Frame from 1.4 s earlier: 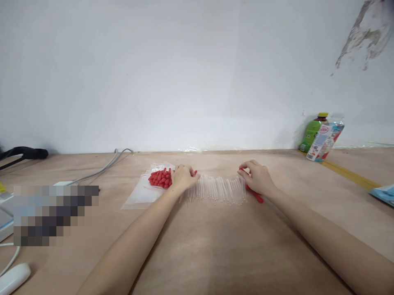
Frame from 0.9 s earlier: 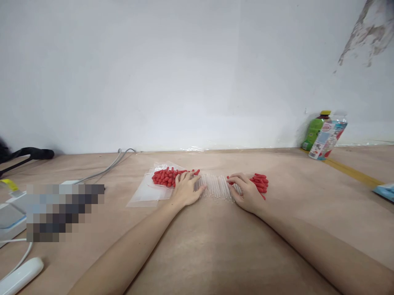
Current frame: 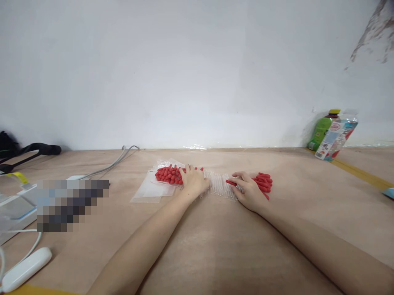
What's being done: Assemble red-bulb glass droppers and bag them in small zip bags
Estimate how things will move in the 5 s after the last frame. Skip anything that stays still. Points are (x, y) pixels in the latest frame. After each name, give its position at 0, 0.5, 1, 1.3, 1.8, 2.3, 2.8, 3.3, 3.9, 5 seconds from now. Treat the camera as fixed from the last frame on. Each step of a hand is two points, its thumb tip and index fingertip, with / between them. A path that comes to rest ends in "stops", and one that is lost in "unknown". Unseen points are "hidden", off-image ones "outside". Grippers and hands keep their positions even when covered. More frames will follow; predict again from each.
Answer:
red rubber bulb: (231, 182) (232, 180) (231, 185) (229, 186) (228, 187) (227, 188) (229, 191) (231, 188) (230, 191) (269, 170)
clear glass dropper tube: (204, 179) (212, 173) (212, 185) (215, 185) (215, 186) (215, 187) (216, 189) (216, 188) (216, 191) (278, 181)
left hand: (206, 178)/(201, 177) (207, 176)/(209, 175) (207, 189)/(214, 184) (209, 188)/(215, 184) (208, 189)/(217, 185) (203, 189)/(216, 185) (207, 191)/(218, 189) (209, 190)/(210, 187) (211, 192)/(214, 190) (211, 193)/(212, 188)
right hand: (233, 185)/(228, 182) (233, 182)/(229, 179) (229, 187)/(225, 184) (226, 189)/(221, 186) (226, 190)/(221, 187) (227, 189)/(223, 189) (224, 193)/(223, 192) (228, 189)/(225, 189) (227, 194)/(224, 194) (264, 170)/(265, 165)

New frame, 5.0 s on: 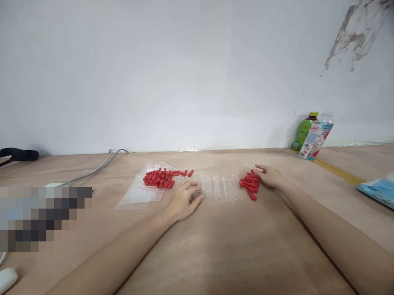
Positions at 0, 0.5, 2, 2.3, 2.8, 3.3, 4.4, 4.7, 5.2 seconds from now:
red rubber bulb: hidden (253, 173) (246, 161) (225, 177) (219, 191) (219, 191) (220, 200) stops
clear glass dropper tube: hidden hidden (221, 178) (211, 179) (205, 192) (205, 192) (207, 199) stops
left hand: (202, 196)/(203, 190) (202, 196)/(203, 191) (226, 179)/(220, 181) (206, 182)/(205, 183) (199, 196)/(204, 193) (198, 196)/(204, 193) (201, 202)/(209, 199) (202, 200)/(205, 196) (203, 202)/(207, 199)
right hand: (254, 171)/(255, 166) (252, 169)/(256, 174) (246, 160)/(250, 164) (227, 180)/(222, 176) (223, 193)/(218, 192) (222, 194)/(214, 193) (219, 202)/(215, 203) (220, 198)/(217, 197) (220, 201)/(217, 202)

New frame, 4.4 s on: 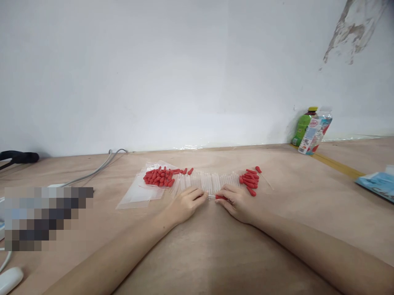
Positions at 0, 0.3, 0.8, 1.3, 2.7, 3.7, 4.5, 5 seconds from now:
red rubber bulb: (220, 197) (221, 193) (221, 195) (219, 196) (256, 169) (253, 170) stops
clear glass dropper tube: (207, 196) (207, 194) (208, 196) (207, 197) (266, 181) stops
clear glass dropper tube: hidden hidden hidden hidden hidden (198, 179) (198, 182) (206, 191)
left hand: (201, 199)/(210, 196) (203, 197)/(205, 193) (203, 199)/(207, 196) (204, 199)/(208, 196) (202, 198)/(206, 194) (207, 178)/(198, 177) (199, 181)/(198, 181) (201, 195)/(208, 191)
right hand: (219, 199)/(215, 200) (220, 195)/(217, 194) (220, 198)/(217, 199) (218, 198)/(215, 199) (253, 167)/(254, 170) (224, 186)/(220, 180) (224, 188)/(221, 188) (220, 194)/(214, 192)

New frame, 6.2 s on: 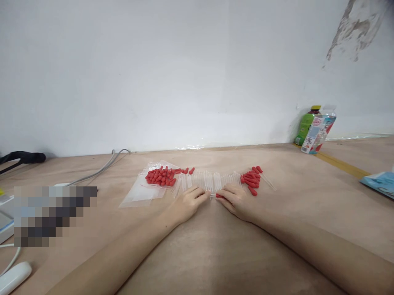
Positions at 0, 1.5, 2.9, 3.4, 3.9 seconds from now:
red rubber bulb: (219, 196) (224, 182) (258, 170) (257, 167) hidden
clear glass dropper tube: (208, 194) (210, 190) (266, 183) stops
red rubber bulb: hidden hidden hidden (248, 170) (226, 182)
left hand: (204, 198)/(212, 194) (208, 200)/(211, 190) (202, 194)/(202, 192) (208, 178)/(200, 178) (208, 175)/(200, 176)
right hand: (219, 198)/(216, 197) (220, 187)/(217, 180) (249, 173)/(252, 176) (248, 167)/(250, 170) (226, 182)/(222, 177)

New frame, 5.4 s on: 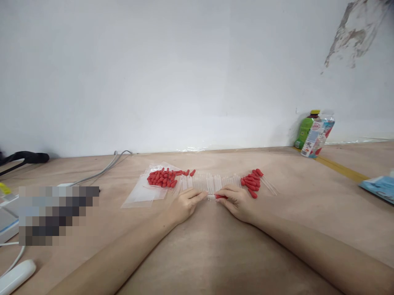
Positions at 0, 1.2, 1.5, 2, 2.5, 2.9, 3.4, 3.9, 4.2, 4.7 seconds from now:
red rubber bulb: (220, 197) (221, 196) (222, 199) (221, 200) (222, 189) (254, 153) (258, 168) (254, 172) stops
clear glass dropper tube: (207, 196) (208, 197) (208, 199) (208, 200) (208, 193) (241, 167) (267, 182) hidden hidden hidden
red rubber bulb: hidden hidden hidden hidden hidden hidden hidden hidden (253, 176) (244, 166)
left hand: (198, 197)/(211, 195) (202, 200)/(207, 195) (203, 201)/(208, 197) (205, 202)/(210, 198) (207, 199)/(210, 192) (201, 196)/(203, 185) (203, 198)/(206, 192) (202, 195)/(202, 191) (202, 187)/(198, 185) (210, 178)/(202, 180)
right hand: (220, 198)/(214, 198) (220, 199)/(216, 197) (220, 200)/(216, 200) (217, 202)/(215, 202) (216, 193)/(214, 188) (248, 153)/(249, 147) (257, 169)/(255, 162) (252, 174)/(256, 177) (252, 173)/(256, 176) (244, 166)/(246, 170)

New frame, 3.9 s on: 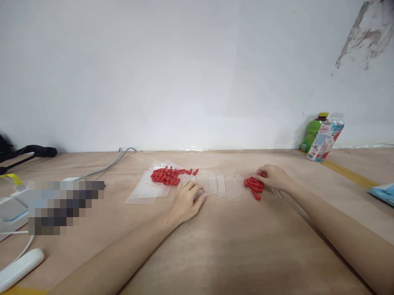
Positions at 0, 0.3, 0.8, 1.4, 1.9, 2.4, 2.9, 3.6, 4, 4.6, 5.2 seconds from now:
red rubber bulb: hidden (257, 177) (248, 167) (224, 190) (222, 192) (222, 197) (222, 199) (224, 198) (222, 198) (237, 167) (259, 174)
clear glass dropper tube: hidden hidden (210, 182) (207, 182) (209, 192) (210, 196) (211, 198) (210, 198) (210, 198) (223, 183) (270, 185)
left hand: (205, 194)/(205, 191) (205, 186)/(201, 184) (213, 178)/(205, 179) (201, 187)/(203, 185) (202, 195)/(208, 192) (201, 198)/(212, 195) (203, 198)/(212, 197) (207, 200)/(209, 198) (209, 200)/(210, 200) (206, 197)/(209, 187) (207, 198)/(209, 197)
right hand: (255, 175)/(260, 179) (256, 174)/(259, 178) (248, 167)/(250, 171) (224, 192)/(220, 192) (223, 195)/(219, 195) (224, 197)/(219, 199) (223, 201)/(218, 201) (223, 200)/(219, 200) (221, 201)/(217, 201) (233, 171)/(232, 163) (261, 168)/(263, 164)

